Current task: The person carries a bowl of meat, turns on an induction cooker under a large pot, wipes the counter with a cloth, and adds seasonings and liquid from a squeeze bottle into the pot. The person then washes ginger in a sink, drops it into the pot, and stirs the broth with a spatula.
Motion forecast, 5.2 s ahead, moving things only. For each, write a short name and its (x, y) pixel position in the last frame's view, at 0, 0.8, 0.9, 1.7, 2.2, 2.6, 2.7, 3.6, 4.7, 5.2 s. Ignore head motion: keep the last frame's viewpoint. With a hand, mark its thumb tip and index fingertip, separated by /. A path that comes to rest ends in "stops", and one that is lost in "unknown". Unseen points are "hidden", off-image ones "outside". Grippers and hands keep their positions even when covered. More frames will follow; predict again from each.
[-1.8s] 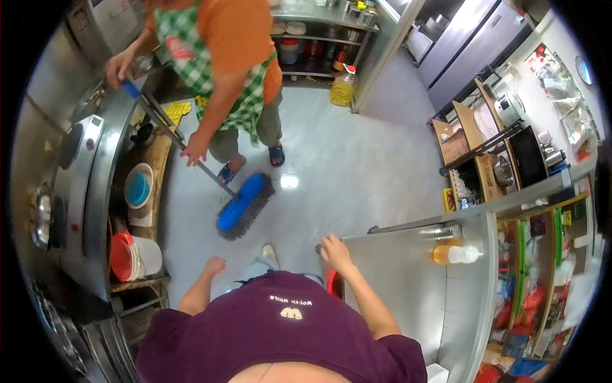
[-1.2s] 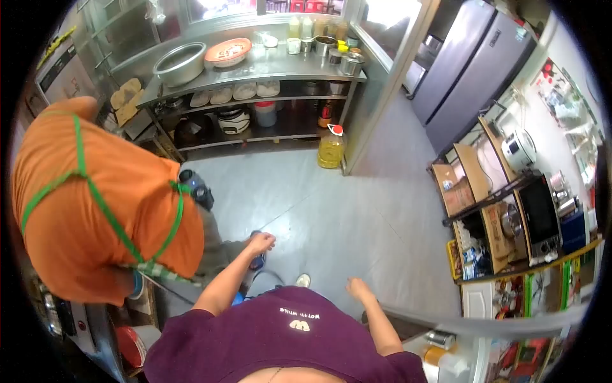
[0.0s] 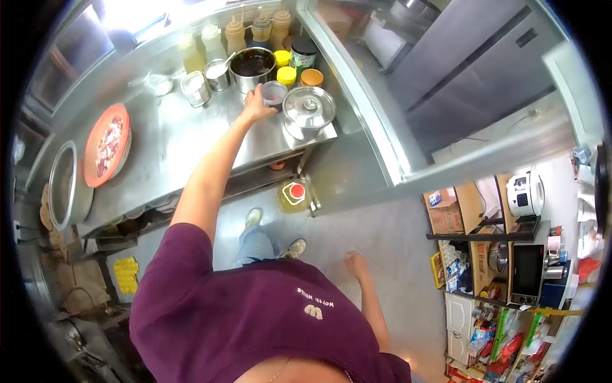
seasoning jar with orange label: (311, 81) (311, 81) (311, 81) (310, 67) (325, 266) outside outside outside outside outside
orange jar lid: (312, 78) (312, 78) (312, 78) (312, 63) (334, 258) outside outside outside hidden outside
left hand: (274, 112)/(258, 84) (297, 77)/(298, 64) (302, 80)/(310, 68) (301, 62)/(322, 54) (310, 269)/(354, 277) outside outside outside outside outside
right hand: (347, 259)/(349, 253) (308, 239)/(313, 237) (306, 242)/(312, 241) (301, 243)/(309, 241) (293, 278)/(352, 260) outside outside outside outside outside/(286, 375)

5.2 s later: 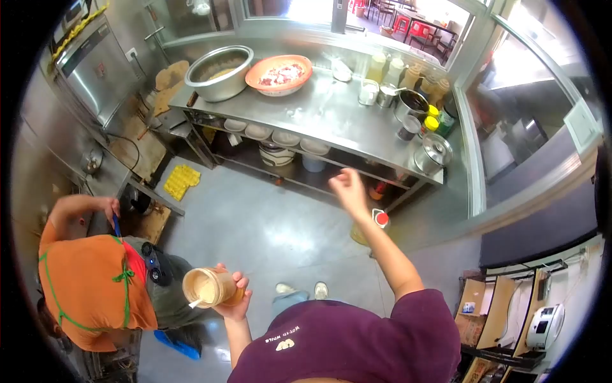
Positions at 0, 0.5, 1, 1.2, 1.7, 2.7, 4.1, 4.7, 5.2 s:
seasoning jar with orange label: (211, 287) (224, 183) (248, 135) (240, 149) (224, 270) outside hidden hidden hidden
orange jar lid: (232, 295) (244, 194) (260, 166) (267, 156) (251, 268) outside hidden hidden hidden
translucent white squeeze bottle: (393, 73) (393, 73) (395, 79) (399, 76) (359, 93) (69, 327) hidden hidden hidden
small white plastic spoon: (196, 303) (203, 194) (238, 141) hidden hidden outside hidden hidden hidden
left hand: (204, 292)/(220, 265) (217, 188)/(235, 168) (249, 140)/(250, 127) (239, 155)/(243, 141) (223, 296)/(219, 256) outside unknown
right hand: (331, 183)/(340, 172) (399, 97)/(408, 100) (386, 71)/(401, 75) (389, 70)/(405, 73) (365, 29)/(372, 22) unknown

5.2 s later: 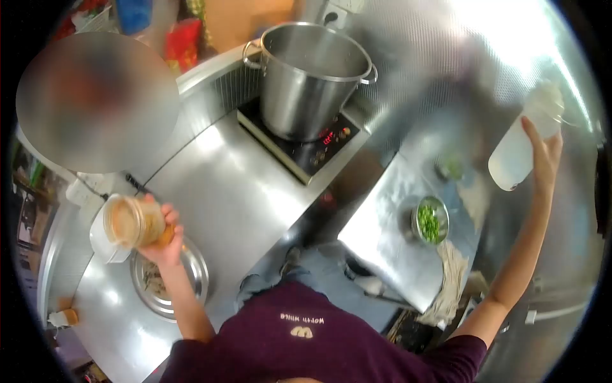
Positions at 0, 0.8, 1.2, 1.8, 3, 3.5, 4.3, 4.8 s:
seasoning jar with orange label: (136, 223) (194, 124) (190, 128) (195, 125) (191, 123) (194, 125) (197, 121) (197, 121)
orange jar lid: (164, 234) (215, 134) (210, 138) (215, 135) stops
translucent white squeeze bottle: (523, 142) (355, 15) (340, 8) (333, 8) (343, 4) (352, 10) (369, 7) (365, 2)
small white plastic spoon: (115, 251) (173, 130) (170, 131) (176, 129) (174, 128) (178, 129) stops
left hand: (132, 236)/(148, 195) (191, 128)/(205, 113) (188, 132)/(201, 118) (192, 130)/(206, 116) (187, 127)/(203, 114) (189, 129)/(205, 116) (193, 126)/(209, 113) (191, 124)/(210, 112)
right hand: (528, 120)/(535, 108) (370, 36)/(361, 28) (354, 24)/(347, 21) (352, 30)/(343, 27) (355, 12)/(354, 12) (361, 24)/(364, 23) (372, 24)/(378, 22) (365, 14)/(363, 9)

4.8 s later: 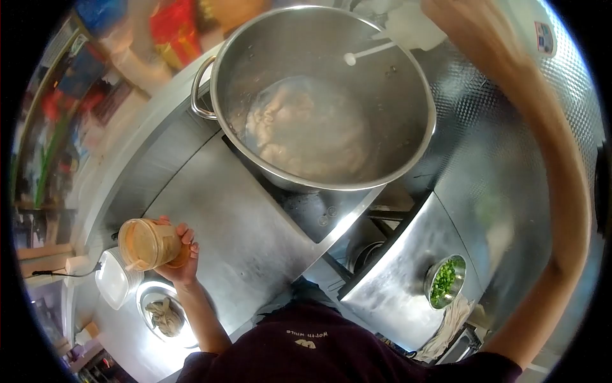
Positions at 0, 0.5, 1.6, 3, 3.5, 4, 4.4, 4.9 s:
seasoning jar with orange label: (151, 244) (152, 248) (235, 236) (234, 228) (236, 221) (240, 223) (237, 185) (179, 203)
orange jar lid: (179, 256) (187, 264) hidden (219, 271) (224, 268) (225, 268) (237, 242) (191, 242)
translucent white squeeze bottle: (469, 24) (498, 144) (454, 240) stops
small white plastic spoon: (134, 265) (129, 274) (225, 265) (248, 302) (240, 280) (257, 250) (257, 189) (357, 70)
left hand: (146, 255)/(166, 216) (147, 263)/(171, 217) (191, 263)/(222, 212) (195, 279)/(214, 187) (198, 271)/(220, 189) (198, 267)/(225, 190) (189, 230)/(227, 172) (154, 239)/(174, 201)
right hand: (437, 26)/(434, 13) (492, 147)/(499, 118) (464, 251)/(469, 239) (288, 301)/(282, 298) (301, 298)/(286, 310) (287, 234)/(288, 225) (320, 152)/(314, 141) (386, 54)/(385, 54)

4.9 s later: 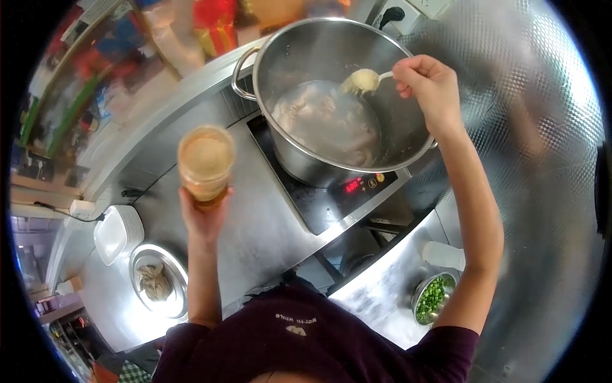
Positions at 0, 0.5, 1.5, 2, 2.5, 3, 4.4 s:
seasoning jar with orange label: (206, 163) (165, 167) (159, 171) (163, 179) (278, 206) (347, 240) (336, 250)
orange jar lid: (208, 199) hidden hidden hidden (269, 239) (311, 234) (330, 239)
small white plastic spoon: (375, 79) (375, 87) (346, 45) (375, 29) (288, 208) (354, 237) hidden
left hand: (175, 188)/(200, 161) (151, 189)/(169, 164) (147, 192)/(165, 167) (147, 201)/(169, 172) (243, 215)/(283, 191) (312, 228)/(325, 195) (348, 236)/(343, 221)
right hand: (399, 69)/(398, 69) (393, 79)/(393, 81) (355, 44)/(355, 41) (391, 41)/(388, 35) (307, 250)/(322, 204) (333, 262)/(367, 219) (318, 266)/(335, 226)

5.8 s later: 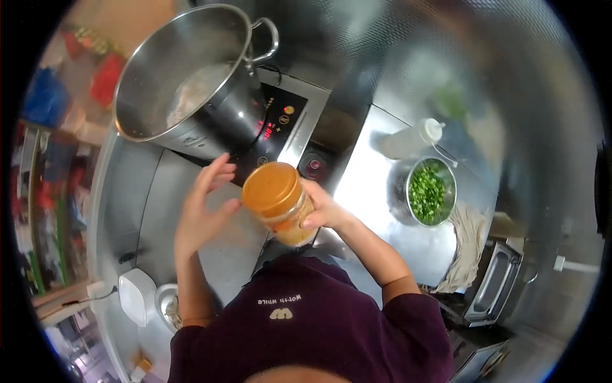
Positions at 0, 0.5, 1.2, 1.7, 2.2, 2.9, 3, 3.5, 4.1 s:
seasoning jar with orange label: (284, 208) (312, 240) (242, 335) outside outside outside outside outside outside
orange jar lid: (272, 189) (294, 226) (227, 330) outside outside outside outside outside outside
translucent white squeeze bottle: (411, 140) (411, 140) (377, 162) (216, 371) outside outside outside outside outside
left hand: (245, 211)/(231, 159) (311, 240)/(300, 200) (240, 335)/(215, 319) outside outside outside outside outside outside
right hand: (298, 226)/(267, 180) (331, 223)/(310, 193) (362, 163)/(381, 137) (221, 382)/(195, 371) outside outside outside outside outside

